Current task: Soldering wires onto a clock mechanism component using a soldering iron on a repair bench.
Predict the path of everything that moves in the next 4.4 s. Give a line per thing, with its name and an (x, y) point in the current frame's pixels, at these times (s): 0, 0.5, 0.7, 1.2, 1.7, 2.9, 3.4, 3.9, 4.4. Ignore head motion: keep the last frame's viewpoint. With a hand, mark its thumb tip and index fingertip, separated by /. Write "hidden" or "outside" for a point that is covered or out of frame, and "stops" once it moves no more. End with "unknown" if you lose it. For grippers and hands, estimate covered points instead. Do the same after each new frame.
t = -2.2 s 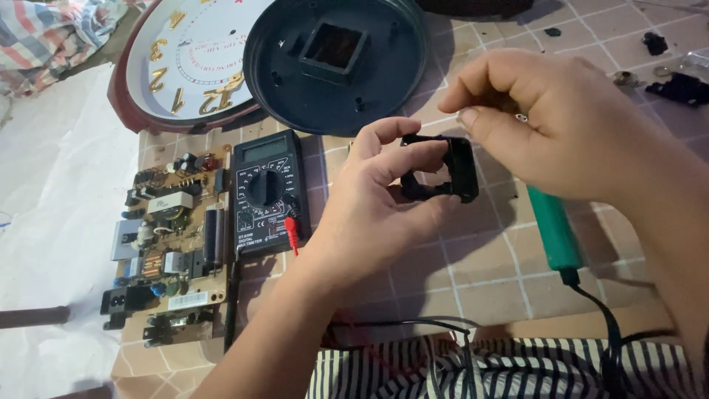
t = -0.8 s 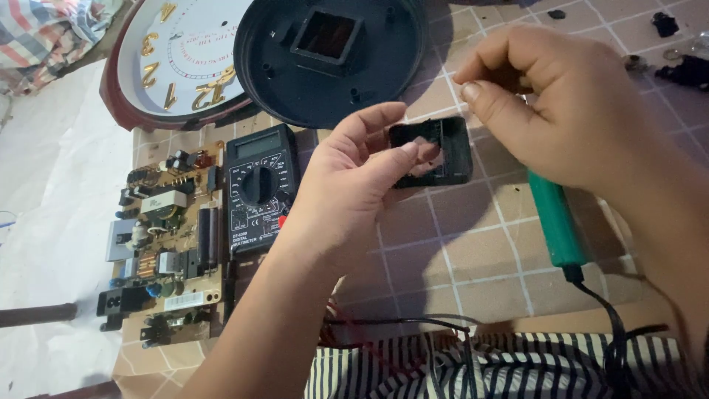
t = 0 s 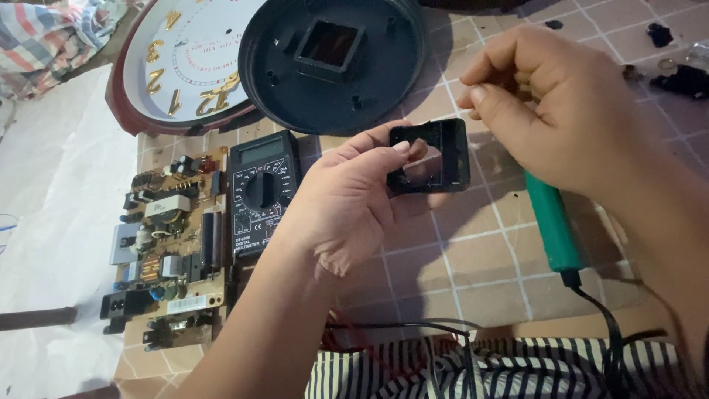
black plastic clock mechanism housing: (429, 156) (433, 142) (435, 136) (443, 135) (440, 134) (439, 135) (445, 139) stops
small metal battery contact strip: hidden hidden hidden hidden (486, 76) hidden (464, 92) hidden hidden
left hand: (407, 145)/(412, 127) (399, 125)/(412, 119) (403, 121)/(410, 112) (414, 124)/(424, 112) (410, 126)/(412, 103) (405, 126)/(413, 100) (409, 127)/(420, 102) stops
right hand: (479, 89)/(468, 81) (475, 92)/(471, 90) (478, 92)/(471, 92) (486, 100)/(477, 95) (478, 82)/(468, 69) (529, 44)/(526, 50) (473, 82)/(467, 77) (466, 88)/(457, 96) (468, 98)/(463, 95)

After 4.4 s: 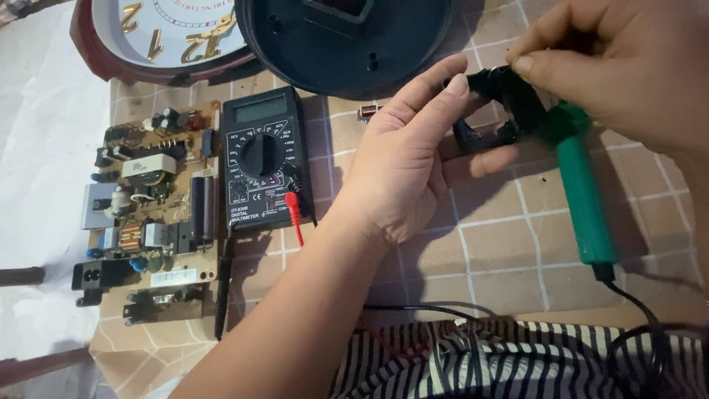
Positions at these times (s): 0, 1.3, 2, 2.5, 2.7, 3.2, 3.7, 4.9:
black plastic clock mechanism housing: (498, 109) (500, 110) (499, 108) (501, 109) (502, 108) (507, 111) (515, 115) (522, 113)
small metal battery contact strip: hidden (562, 30) (584, 25) (602, 21) (596, 31) (548, 54) (529, 64) (543, 74)
left hand: (460, 85)/(467, 63) (467, 90)/(473, 61) (473, 94)/(471, 57) (473, 94)/(473, 59) (474, 92)/(476, 60) (473, 94)/(477, 57) (476, 91)/(487, 61) (478, 94)/(486, 63)
right hand: (519, 59)/(514, 55) (588, 36)/(576, 39) (585, 12)/outside outside (613, 23)/(570, 8) (555, 48)/(546, 26) (547, 59)/(533, 44) (553, 58)/(531, 46)

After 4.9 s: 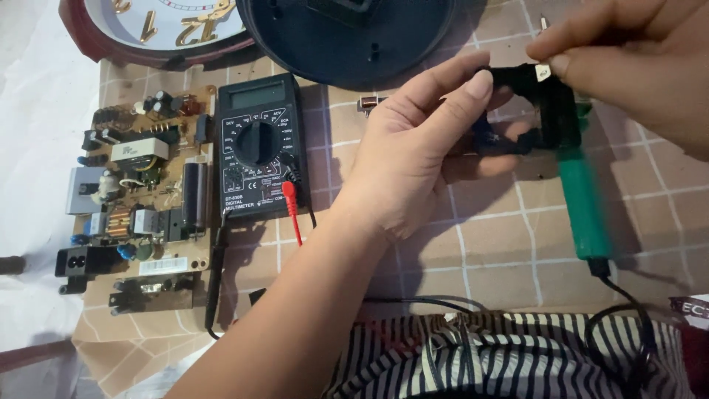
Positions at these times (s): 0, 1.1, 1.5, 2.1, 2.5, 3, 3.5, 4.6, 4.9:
small metal battery contact strip: (544, 72) (570, 29) (560, 43) (544, 63) (540, 66) (547, 71) (532, 75) stops
left hand: (482, 87)/(489, 58) (481, 94)/(485, 63) (485, 96)/(490, 62) (487, 95)/(491, 64) stops
right hand: (555, 56)/(533, 43) (581, 45)/(568, 27) (584, 37)/(560, 45) (563, 60)/(566, 51) (561, 63)/(558, 60) (561, 67)/(564, 65) (554, 63)/(552, 55) (548, 76)/(561, 67) (558, 81)/(551, 72)

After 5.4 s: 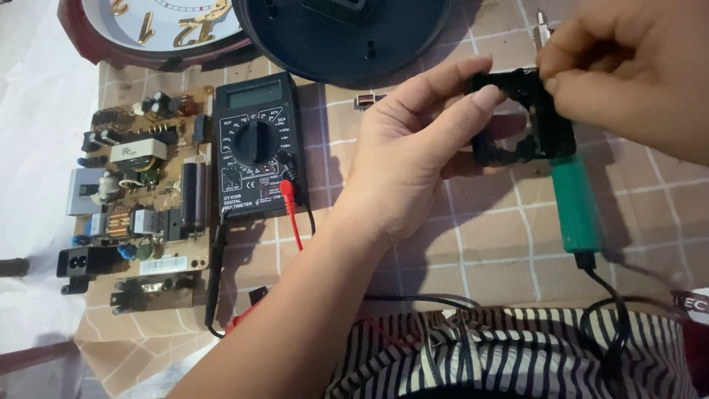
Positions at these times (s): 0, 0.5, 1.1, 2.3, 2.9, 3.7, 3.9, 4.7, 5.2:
black plastic clock mechanism housing: (522, 116) (520, 113) (523, 119) (517, 139) (513, 144) (511, 143) (516, 141) stops
small metal battery contact strip: (532, 73) (529, 73) (533, 75) (521, 90) (510, 98) hidden hidden (517, 96) (514, 101)
green-handled soldering iron: (568, 164) (568, 164) (568, 164) (568, 164) (568, 164) (568, 164) (568, 164) (588, 160) (584, 158)
left hand: (490, 98)/(488, 61) (486, 96)/(487, 61) (489, 102)/(491, 65) (499, 100)/(484, 101) (500, 100)/(468, 108) (500, 101)/(471, 109) (498, 105)/(477, 100) (496, 113)/(480, 92) (496, 109)/(475, 90)
right hand: (549, 87)/(545, 81) (544, 79)/(537, 62) (544, 73)/(530, 65) (535, 83)/(523, 73) (527, 97)/(506, 88) (537, 104)/(529, 88) (539, 103)/(531, 95) (553, 90)/(543, 95) (543, 101)/(535, 105)

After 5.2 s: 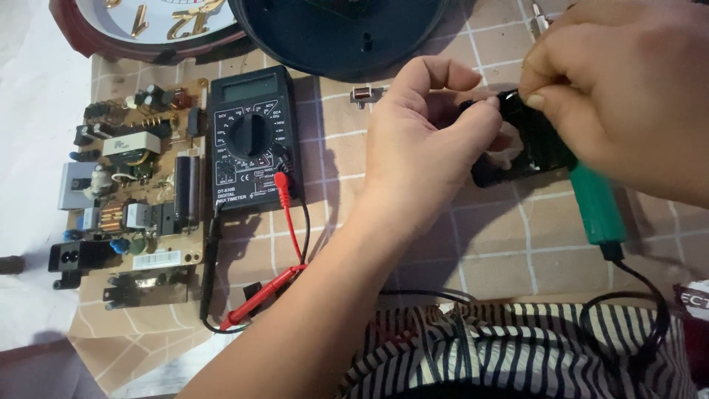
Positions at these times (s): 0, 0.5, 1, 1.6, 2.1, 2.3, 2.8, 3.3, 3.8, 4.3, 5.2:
black plastic clock mechanism housing: (517, 137) (511, 138) (511, 137) (507, 136) (513, 138) (512, 140) (512, 143) (510, 145) (512, 152) (504, 151) (489, 154)
green-handled soldering iron: (583, 155) (583, 155) (583, 155) (583, 155) (583, 155) (583, 155) (583, 155) (590, 160) (608, 163) (605, 158) (605, 158)
left hand: (493, 105)/(472, 85) (493, 105)/(471, 87) (492, 102)/(473, 87) (493, 98)/(468, 88) (509, 98)/(479, 95) (513, 96)/(480, 102) (519, 92)/(472, 104) (513, 96)/(481, 99) (518, 107)/(493, 100) (510, 106)/(483, 94) (496, 113)/(469, 101)
right hand: (541, 97)/(533, 100) (548, 95)/(538, 94) (541, 99)/(531, 97) (528, 100)/(524, 94) (533, 112)/(526, 101) (540, 117)/(531, 103) (534, 104)/(543, 106) (531, 111)/(545, 112) (535, 115)/(536, 115) (534, 116)/(535, 117) (534, 126)/(525, 115)

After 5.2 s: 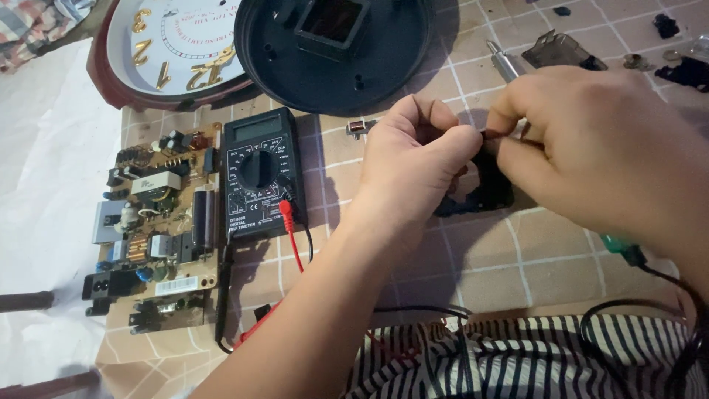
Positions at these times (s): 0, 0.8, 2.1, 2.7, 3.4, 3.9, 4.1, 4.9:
left hand: (473, 137)/(448, 129) (477, 140)/(449, 128) (485, 144)/(462, 138) (483, 142)/(456, 137) stops
right hand: (511, 146)/(503, 137) (503, 142)/(519, 145) (508, 146)/(519, 146) stops

